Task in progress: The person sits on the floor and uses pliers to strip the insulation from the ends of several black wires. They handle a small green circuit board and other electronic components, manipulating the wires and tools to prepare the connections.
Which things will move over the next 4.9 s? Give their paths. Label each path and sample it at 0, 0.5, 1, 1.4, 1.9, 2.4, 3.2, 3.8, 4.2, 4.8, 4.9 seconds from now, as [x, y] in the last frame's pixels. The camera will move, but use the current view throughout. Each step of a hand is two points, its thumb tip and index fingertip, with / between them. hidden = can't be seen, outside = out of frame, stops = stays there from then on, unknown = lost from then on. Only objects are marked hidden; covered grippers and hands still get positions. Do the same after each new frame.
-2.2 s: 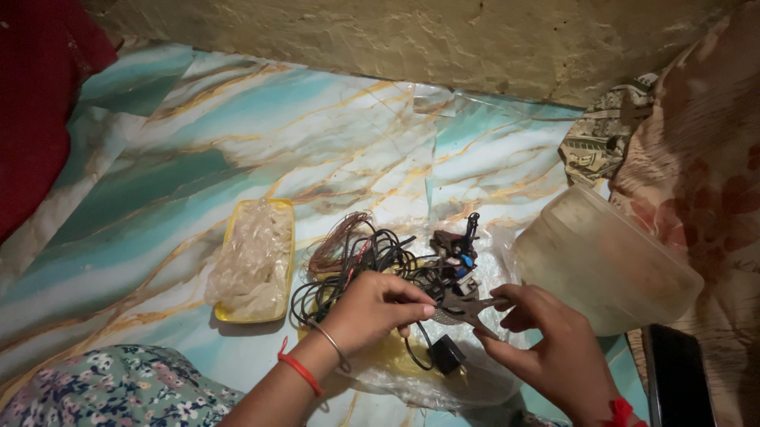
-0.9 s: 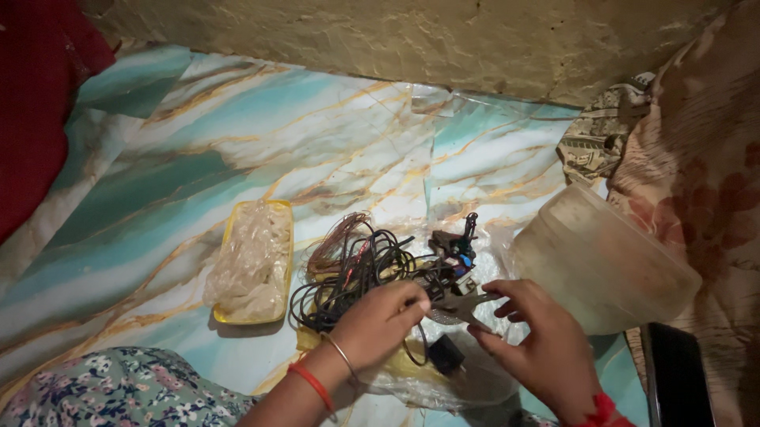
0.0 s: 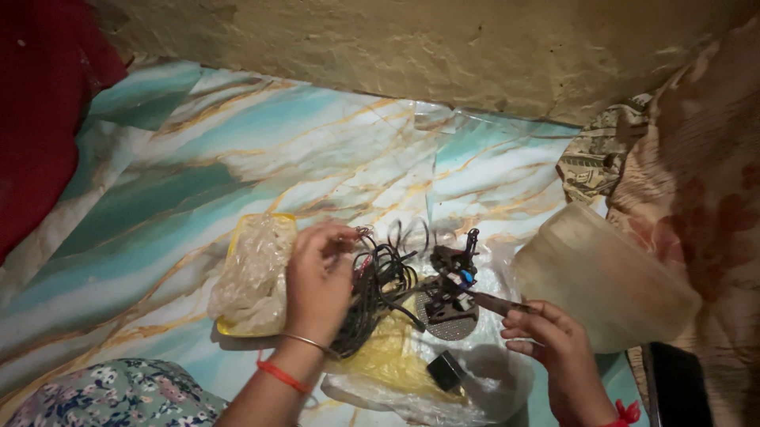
rusty metal pliers: [499, 305] [518, 299] [480, 320] [463, 343] [449, 334] [445, 330] stops
thin looped black cable: [389, 249] [262, 249] [314, 208] [346, 207] [400, 220] [403, 220] stops
left hand: [346, 257]/[348, 236] [320, 253]/[302, 223] [372, 263]/[369, 252] [425, 316]/[442, 314] [420, 312]/[426, 310] [416, 305]/[424, 303] [422, 307]/[427, 305] [421, 307]/[425, 304] [418, 308]/[426, 306] stops
right hand: [522, 316]/[512, 315] [552, 309]/[535, 313] [504, 321]/[495, 348] [495, 345]/[481, 362] [484, 326]/[449, 372] [484, 332]/[451, 376] [478, 337]/[453, 368] [477, 336]/[452, 365] [477, 337]/[455, 368] [472, 339]/[448, 374] [471, 340]/[449, 374]

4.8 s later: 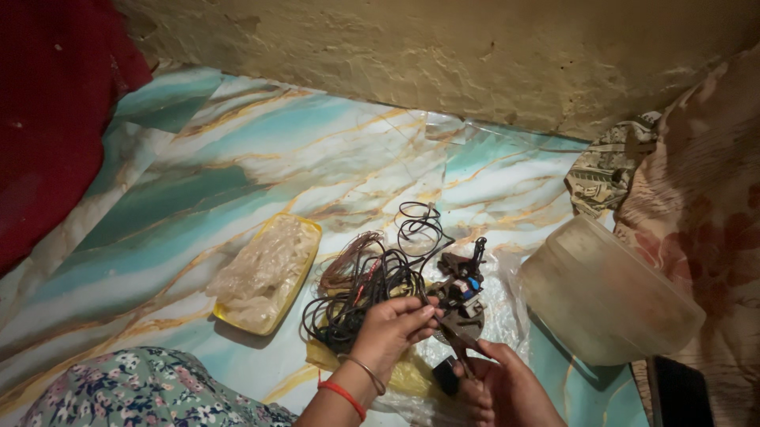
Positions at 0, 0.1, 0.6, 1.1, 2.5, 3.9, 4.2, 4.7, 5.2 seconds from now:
left hand: [428, 309]/[436, 304] [427, 309]/[435, 305] [424, 308]/[432, 305] [423, 303]/[429, 307] [425, 305]/[424, 313] [436, 314]/[449, 316] [442, 320]/[461, 328] [443, 318]/[460, 329] [430, 309]/[423, 296]
right hand: [482, 343]/[458, 377] [481, 344]/[459, 377] [476, 343]/[451, 375] [441, 360]/[450, 351] [439, 365]/[466, 338] [445, 353]/[463, 341] [443, 355]/[462, 341] [437, 366]/[457, 349] [448, 361]/[464, 330]

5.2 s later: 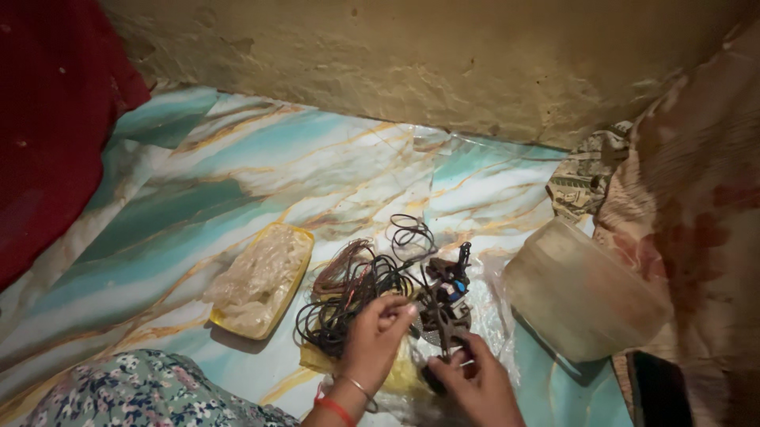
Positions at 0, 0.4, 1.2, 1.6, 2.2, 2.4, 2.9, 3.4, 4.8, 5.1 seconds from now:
rusty metal pliers: [445, 333] [443, 337] [429, 340] [430, 344] [474, 330] [477, 337] [478, 346] stops
left hand: [415, 313]/[408, 302] [393, 321]/[417, 303] [393, 312]/[403, 307] [384, 307]/[392, 306] [382, 309]/[396, 298] [389, 316]/[408, 296] [389, 311]/[405, 288] [404, 319]/[416, 301] [432, 326]/[428, 323] [437, 334]/[431, 329]
right hand: [435, 364]/[450, 335] [444, 373]/[458, 333] [428, 366]/[441, 338] [432, 367]/[443, 339] [461, 350]/[488, 340] [465, 356]/[493, 344] [460, 362]/[489, 349] stops

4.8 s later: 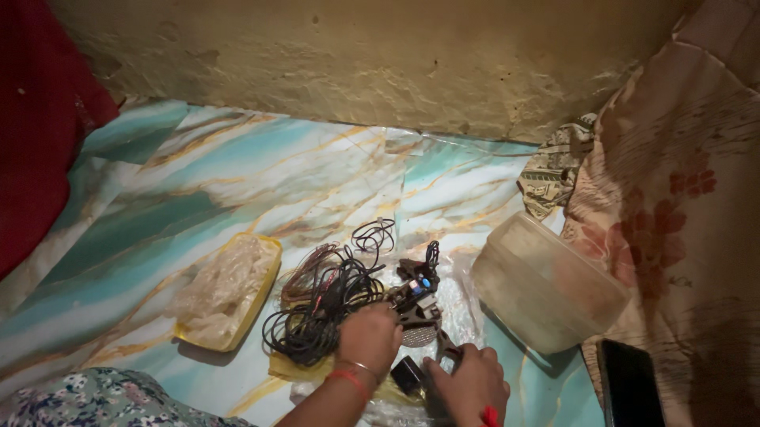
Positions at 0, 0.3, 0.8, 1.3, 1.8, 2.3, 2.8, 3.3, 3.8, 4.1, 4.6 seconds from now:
rusty metal pliers: [446, 348] [447, 348] [447, 350] [447, 353] [449, 351] [454, 322] [411, 326] stops
small green circuit board: [412, 292] [406, 301] [410, 302] [404, 303] [406, 300] [400, 296] [396, 295] stops
dark oblong electrical component: hidden hidden hidden hidden [396, 324] [362, 295] [356, 295] [354, 295] [357, 298] stops
left hand: [395, 328]/[391, 325] [393, 335]/[388, 331] [389, 350]/[388, 324] [390, 331]/[384, 323] [389, 326]/[402, 310] [373, 309]/[371, 278] [363, 301]/[356, 278] [364, 300]/[359, 277] [368, 303]/[364, 281] [369, 305]/[364, 282] [375, 309]/[368, 287]
right hand: [427, 363]/[459, 355] [427, 360]/[457, 354] [426, 363]/[458, 358] [426, 361]/[455, 357] [430, 357]/[459, 354] [448, 338]/[452, 335] [394, 350]/[421, 324] [390, 349]/[414, 323] stops

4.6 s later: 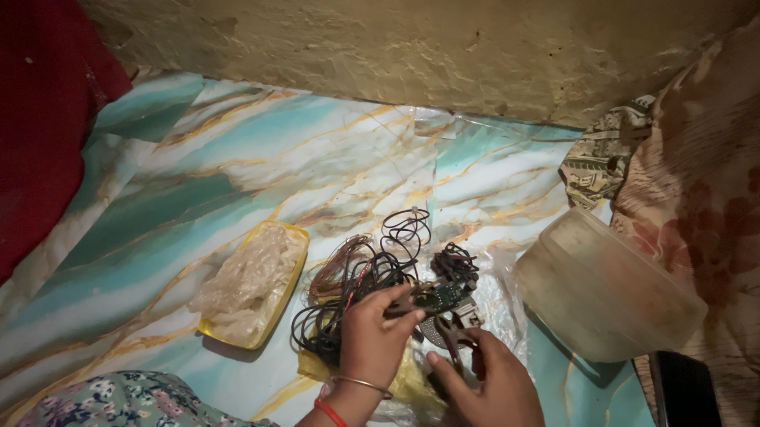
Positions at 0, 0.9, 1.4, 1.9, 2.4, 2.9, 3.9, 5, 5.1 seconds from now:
rusty metal pliers: [452, 336] [463, 337] [468, 340] [471, 331] [460, 334] stops
left hand: [419, 314]/[410, 289] [434, 327]/[427, 314] [431, 326]/[433, 321] [432, 316]/[430, 309] [422, 309]/[407, 293] [424, 312]/[409, 293] [428, 319]/[414, 298] [431, 321]/[418, 293] [432, 319]/[419, 292]
right hand: [431, 359]/[464, 330] [491, 355]/[483, 355] [505, 343]/[484, 356] [504, 338]/[485, 350] [459, 355]/[464, 343] [451, 354]/[468, 336] [450, 351]/[467, 337] [455, 341]/[467, 348] [460, 342]/[465, 344]

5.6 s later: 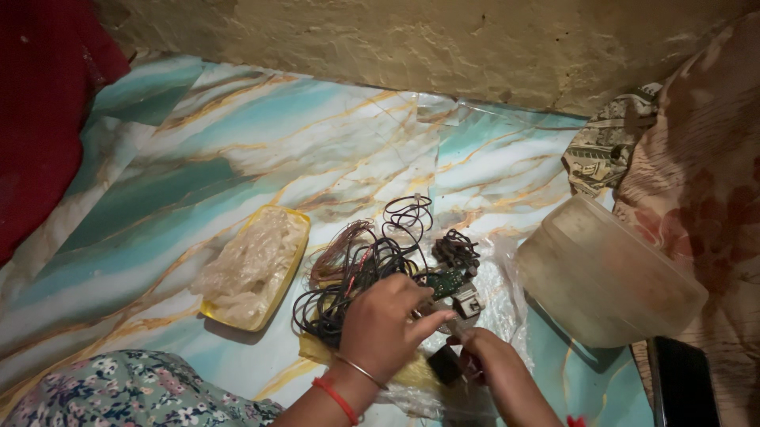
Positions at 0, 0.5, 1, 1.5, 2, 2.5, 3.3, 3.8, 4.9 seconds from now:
rusty metal pliers: [451, 324] [455, 330] [450, 336] [448, 331] [448, 326] [448, 324] [452, 326] [456, 328] [474, 323]
dark oblong electrical component: [422, 307] [422, 311] [414, 310] [412, 304] [411, 297] [412, 294] [414, 293] [418, 297] [427, 301]
left hand: [450, 316]/[430, 297] [452, 317]/[429, 303] [448, 311]/[423, 308] [441, 303]/[420, 303] [438, 298]/[414, 313] [437, 298]/[416, 318] [437, 296]/[420, 317] [441, 300]/[425, 297] [429, 289]/[436, 303]
right hand: [474, 332]/[463, 353] [479, 324]/[472, 359] [471, 329]/[461, 367] [474, 320]/[455, 354] [474, 323]/[455, 349] [473, 323]/[457, 355] [474, 322]/[459, 354] [478, 322]/[465, 360] [500, 315]/[476, 332]

